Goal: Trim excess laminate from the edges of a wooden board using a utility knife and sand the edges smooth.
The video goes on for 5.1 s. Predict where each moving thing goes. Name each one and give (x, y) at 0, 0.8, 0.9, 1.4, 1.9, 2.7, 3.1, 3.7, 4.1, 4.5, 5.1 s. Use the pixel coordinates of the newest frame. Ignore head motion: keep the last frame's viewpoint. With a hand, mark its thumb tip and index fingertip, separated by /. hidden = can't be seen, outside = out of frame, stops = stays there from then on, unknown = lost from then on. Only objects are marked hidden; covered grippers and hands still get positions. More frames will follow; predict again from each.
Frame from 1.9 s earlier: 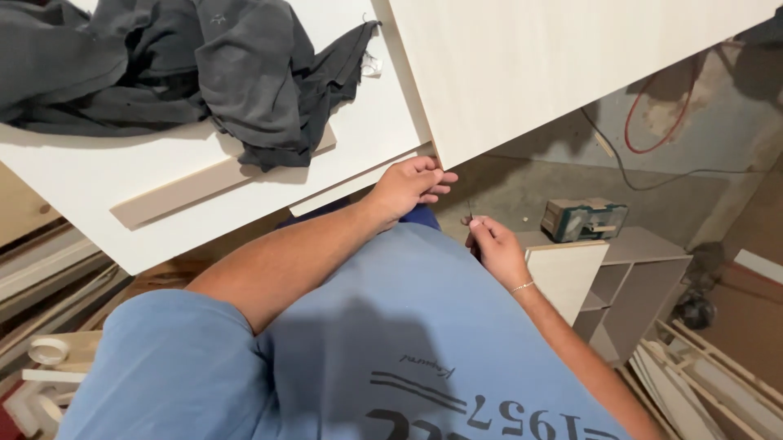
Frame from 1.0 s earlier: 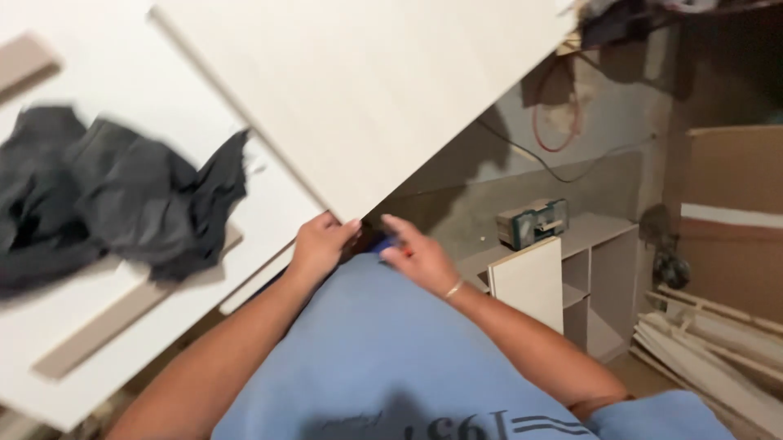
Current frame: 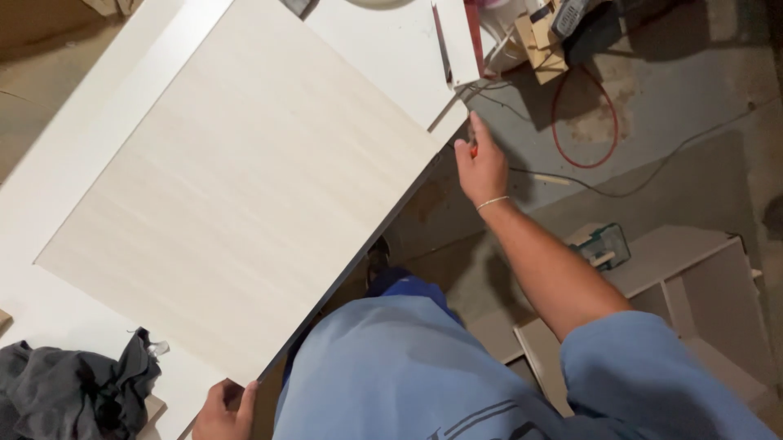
orange and black utility knife: (473, 150) (410, 72) stops
white sanding block with dark and red sandpaper: (456, 40) (456, 40) (455, 24) (429, 121) (401, 262) (445, 168) (355, 273) (392, 221) (438, 167) (396, 207) (258, 385)
left hand: (254, 384)/(239, 391) (286, 332)/(262, 325) (287, 329)/(269, 323) (335, 258)/(328, 249) (401, 253)/(391, 231) (291, 239)/(264, 189) (283, 239)/(260, 187) (281, 245)/(255, 191) (282, 243)/(256, 187) (282, 241)/(257, 185) (272, 271)/(250, 210)
right hand: (461, 142)/(473, 114) (423, 53)/(460, 23) (430, 55)/(465, 38) (428, 124)/(423, 98) (395, 274)/(395, 242) (437, 163)/(461, 157) (344, 267)/(367, 258) (391, 210)/(412, 190) (429, 159)/(453, 145) (386, 194)/(409, 184) (240, 391)/(261, 369)

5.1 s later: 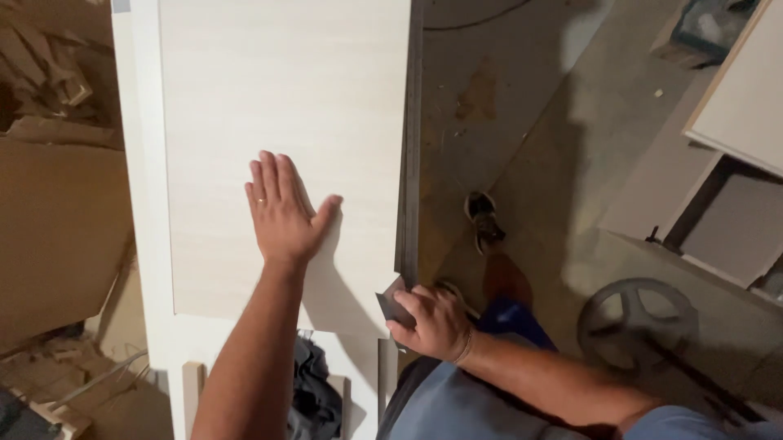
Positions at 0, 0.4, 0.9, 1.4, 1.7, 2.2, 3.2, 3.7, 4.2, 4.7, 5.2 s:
light wood-grain laminated board: (288, 147) (288, 147) (293, 165) (292, 141) (291, 150) stops
white sanding block with dark and red sandpaper: (396, 306) (400, 222) (460, 279) (440, 210) (411, 134) (411, 250) (409, 20) (408, 156) (406, 262) outside (415, 255)
left hand: (340, 200)/(282, 158) (341, 214)/(284, 173) (367, 378)/(359, 302) (367, 273)/(335, 220) (355, 221)/(308, 170) (359, 214)/(312, 165) (360, 230)/(312, 173) (361, 223)/(311, 169) (362, 219)/(313, 166) (364, 226)/(314, 173) (361, 222)/(310, 168)
right hand: (388, 324)/(391, 292) (384, 219)/(400, 188) (457, 280)/(472, 255) (435, 201)/(446, 184) (405, 127)/(423, 116) (399, 251)/(417, 230) (393, 9)/outside (392, 152)/(407, 125) (391, 262)/(404, 238) outside (406, 256)/(421, 228)

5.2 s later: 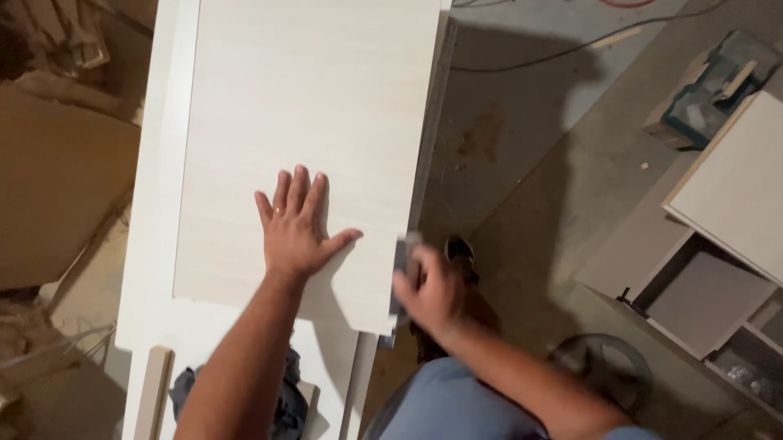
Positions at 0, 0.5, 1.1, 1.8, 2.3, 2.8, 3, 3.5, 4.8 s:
white sanding block with dark and red sandpaper: (405, 276) (419, 176) (425, 102) (406, 248) (443, 30) (393, 315) (393, 367) (523, 193) outside
left hand: (360, 236)/(322, 176) (361, 237)/(325, 177) (355, 237)/(319, 179) (362, 233)/(324, 173) (359, 240)/(323, 182) (358, 235)/(320, 176) (360, 233)/(323, 175) (365, 235)/(329, 176) (342, 210)/(300, 180)
right hand: (396, 275)/(414, 252) (412, 166)/(431, 153) (414, 89)/(433, 65) (388, 247)/(413, 226) outside (378, 317)/(403, 298) (384, 386)/(399, 365) (509, 202)/(535, 170) (462, 34)/outside

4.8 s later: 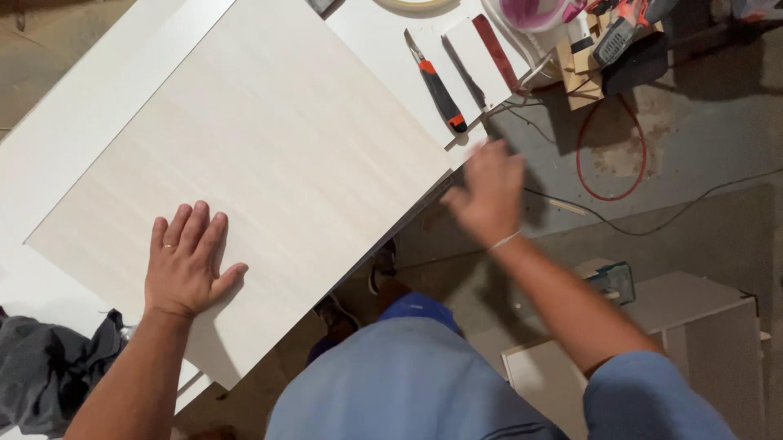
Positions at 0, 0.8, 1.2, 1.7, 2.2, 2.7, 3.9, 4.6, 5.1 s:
left hand: (246, 266)/(224, 215) (229, 257)/(203, 209) (221, 287)/(192, 236) (225, 285)/(193, 233) (208, 296)/(189, 232) (216, 298)/(191, 239) stops
right hand: (440, 193)/(466, 151) (269, 386)/(284, 376) (299, 341)/(299, 278) (229, 406)/(224, 394) (241, 399)/(219, 383) (386, 260)/(384, 216) (379, 237)/(378, 259) outside/(243, 430) (346, 315)/(330, 284)

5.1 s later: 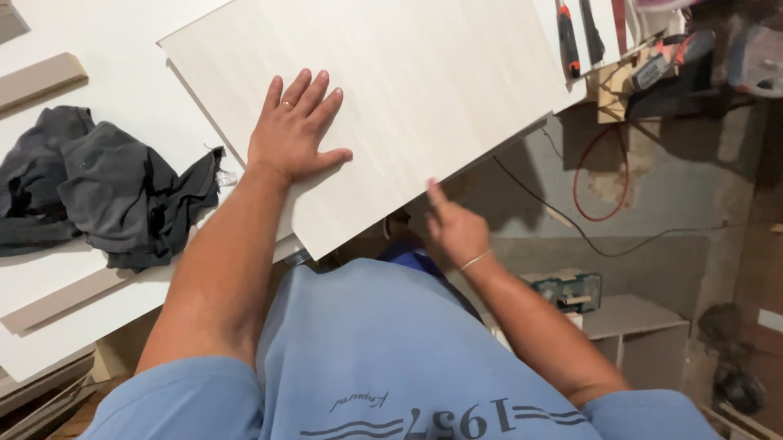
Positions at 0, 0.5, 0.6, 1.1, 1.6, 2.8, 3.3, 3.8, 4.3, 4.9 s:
light wood-grain laminated board: (361, 95) (361, 95) (361, 95) (361, 95) (361, 95) (389, 81) outside (460, 80) (389, 127) (373, 83)
left hand: (352, 154)/(342, 90) (387, 173)/(361, 127) (393, 193)/(366, 155) (397, 204)/(390, 188) (331, 217)/(280, 197) (273, 177)/(277, 195) (146, 197)/(198, 151) outside/(21, 134) unknown
right hand: (430, 217)/(430, 181) (499, 141)/(501, 134) (484, 144)/(488, 139) (475, 137)/(486, 134) (480, 88)/(496, 39) outside outside outside outside outside

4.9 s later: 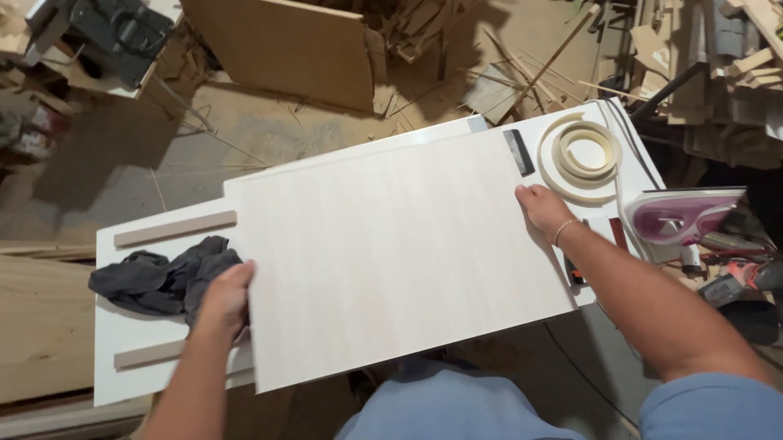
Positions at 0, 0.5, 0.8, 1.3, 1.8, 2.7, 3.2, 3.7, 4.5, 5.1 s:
light wood-grain laminated board: (398, 257) (412, 263) (411, 264) (404, 254) (399, 246) stops
orange and black utility knife: (574, 269) (574, 269) (574, 269) (574, 269) (556, 228) (587, 350) (596, 337) (594, 321) (594, 311) (595, 310)
left hand: (257, 259)/(263, 262) (294, 277)/(298, 285) (295, 275)/(290, 285) (304, 324)/(300, 341) (361, 310)/(338, 280) (435, 331)/(433, 286) (504, 250)/(489, 212) (500, 246)/(489, 211) (507, 239)/(492, 207) (504, 240)/(490, 209)
right hand: (515, 188)/(520, 198) (515, 204)/(520, 214) (512, 202)/(522, 215) (525, 250)/(540, 261) (561, 250)/(583, 237) (584, 348)/(582, 333) (577, 337)/(569, 329) (585, 333)/(570, 324) (589, 328)/(571, 319) (586, 328)/(570, 317)

